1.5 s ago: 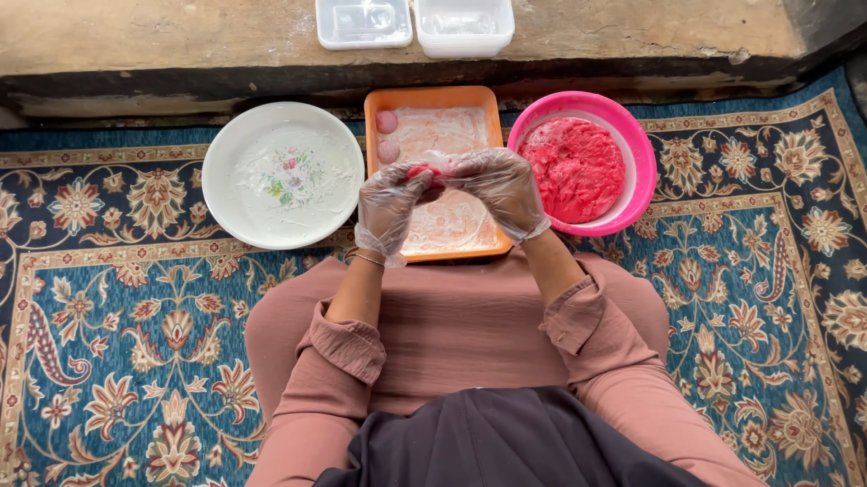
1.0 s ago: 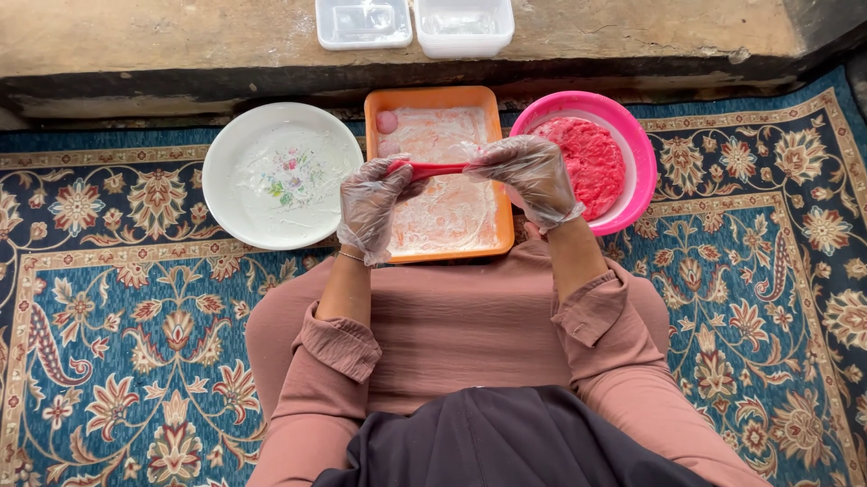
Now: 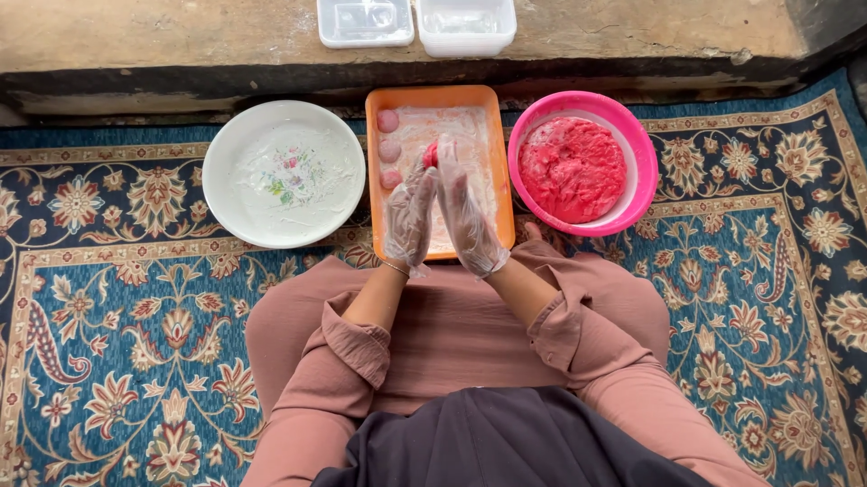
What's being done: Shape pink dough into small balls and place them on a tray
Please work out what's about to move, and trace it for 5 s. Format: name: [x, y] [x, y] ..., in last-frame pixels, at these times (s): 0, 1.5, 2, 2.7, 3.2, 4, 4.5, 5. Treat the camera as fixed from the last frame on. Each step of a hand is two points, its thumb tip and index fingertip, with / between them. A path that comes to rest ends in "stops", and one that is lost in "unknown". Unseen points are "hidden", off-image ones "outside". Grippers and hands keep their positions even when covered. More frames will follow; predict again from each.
small piece of pink dough: [431, 156] [443, 175] [447, 170] [433, 157] [473, 154] [437, 167] [427, 175] [436, 178]
left hand: [426, 173]/[424, 152] [421, 171]/[422, 163] [403, 166]/[405, 157] [447, 187]/[443, 157] [406, 138]/[418, 149] [433, 171]/[433, 157] [439, 178]/[432, 169] [434, 176]/[424, 168]
right hand: [460, 167]/[433, 154] [478, 175]/[478, 157] [496, 163]/[501, 153] [431, 180]/[426, 158] [482, 150]/[482, 133] [433, 164]/[463, 109] [427, 191]/[429, 170] [455, 183]/[459, 166]

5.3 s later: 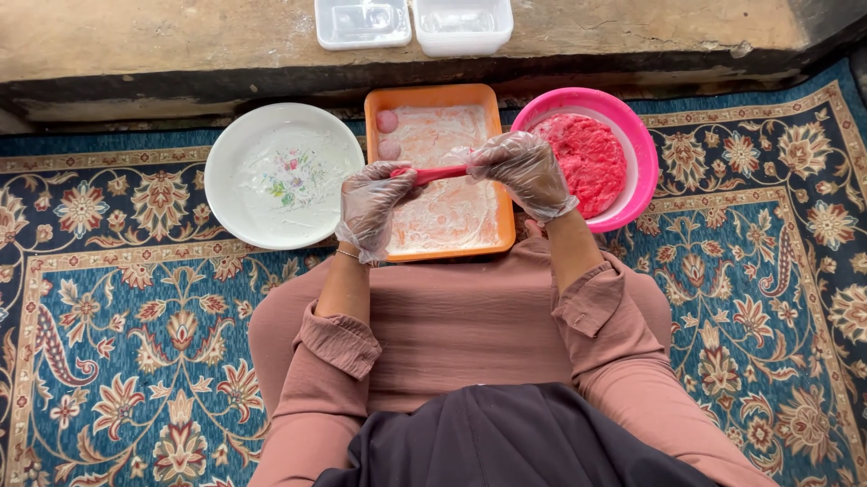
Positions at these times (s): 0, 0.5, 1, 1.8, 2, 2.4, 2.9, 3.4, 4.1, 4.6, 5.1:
small piece of pink dough: [436, 173] [447, 166] [446, 159] [425, 169] [436, 171] [441, 172] [434, 164] [436, 158] [433, 143] [416, 160] [435, 173]
left hand: [421, 171]/[412, 165] [409, 165]/[401, 160] [404, 160]/[400, 158] [412, 167]/[411, 155] [421, 167]/[420, 152] [438, 172]/[429, 158] [413, 159]/[407, 149] [392, 150]/[393, 142] [391, 154]/[397, 143] [416, 162]/[400, 148] [422, 165]/[420, 147]
right hand: [471, 172]/[470, 157] [492, 158]/[497, 147] [494, 131]/[495, 141] [478, 111]/[474, 116] [433, 167]/[450, 123] [425, 186]/[436, 160] [448, 170]/[458, 149] [475, 152]/[478, 141] [476, 140]/[465, 137] [450, 159]/[417, 151] [426, 182]/[435, 149]

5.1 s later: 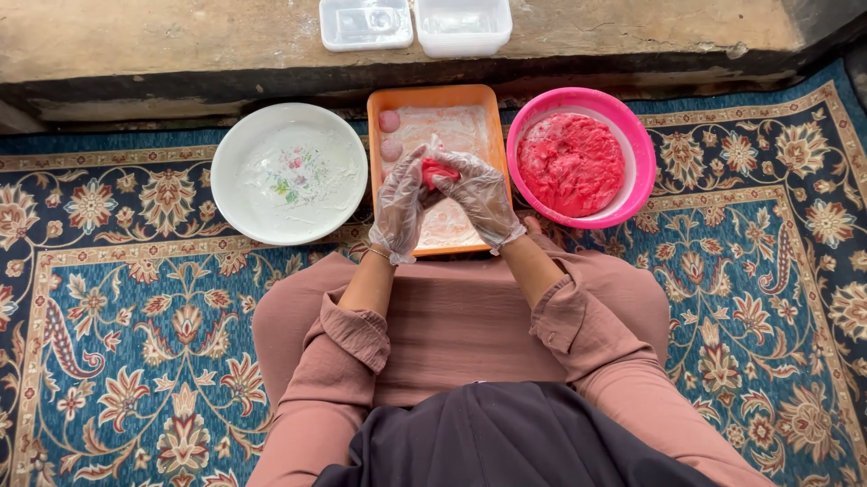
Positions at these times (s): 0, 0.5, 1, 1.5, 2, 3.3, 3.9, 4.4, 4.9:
small piece of pink dough: [438, 170] [437, 169] [432, 162] [434, 152] [425, 159] [437, 171] [440, 161] [436, 146] [407, 162]
left hand: [425, 163]/[422, 146] [437, 168]/[425, 156] [401, 156]/[397, 148] [381, 149]/[385, 140] [440, 168]/[409, 140] [415, 168]/[413, 154] [388, 159]/[390, 150] [399, 158]/[399, 145] [414, 157]/[401, 148]
right hand: [429, 179]/[438, 148] [444, 173]/[450, 157] [472, 156]/[473, 146] [495, 138]/[492, 133] [491, 159]/[451, 134] [467, 168]/[472, 154] [490, 150]/[491, 143] [518, 118]/[479, 125] [458, 159]/[423, 152]

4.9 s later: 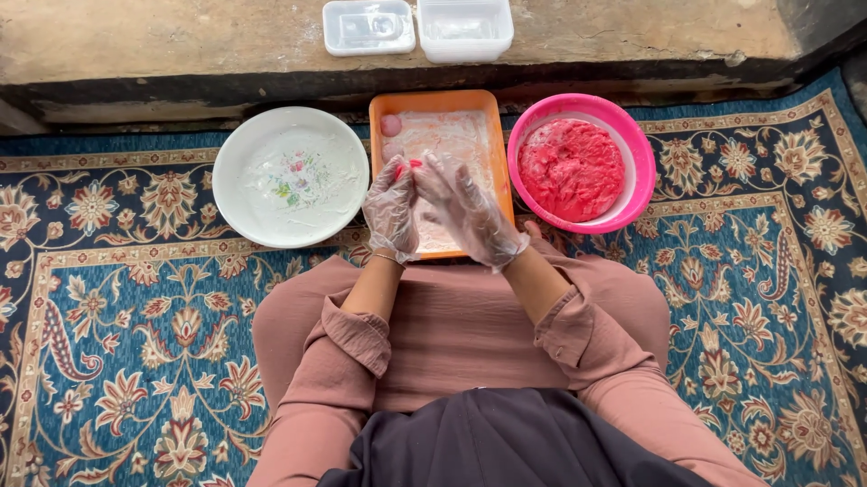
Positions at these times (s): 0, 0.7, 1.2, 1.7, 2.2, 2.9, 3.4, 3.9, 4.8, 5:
small piece of pink dough: [409, 166] [441, 180] [435, 172] [440, 164] [431, 165] [436, 179] [339, 148] [339, 159] [342, 187] [341, 190]
left hand: [415, 161]/[402, 153] [436, 176]/[432, 167] [406, 158]/[405, 154] [386, 155]/[393, 151] [436, 167]/[431, 150] [436, 171]/[430, 164] [349, 140]/[341, 140] [350, 157]/[346, 156] [351, 192]/[344, 187] [341, 191]/[333, 186]
right hand: [460, 164]/[425, 156] [438, 181]/[445, 165] [468, 167]/[474, 159] [491, 142]/[483, 143] [471, 154]/[443, 144] [428, 179]/[440, 155] [474, 144]/[474, 139] [473, 153]/[473, 145] stops

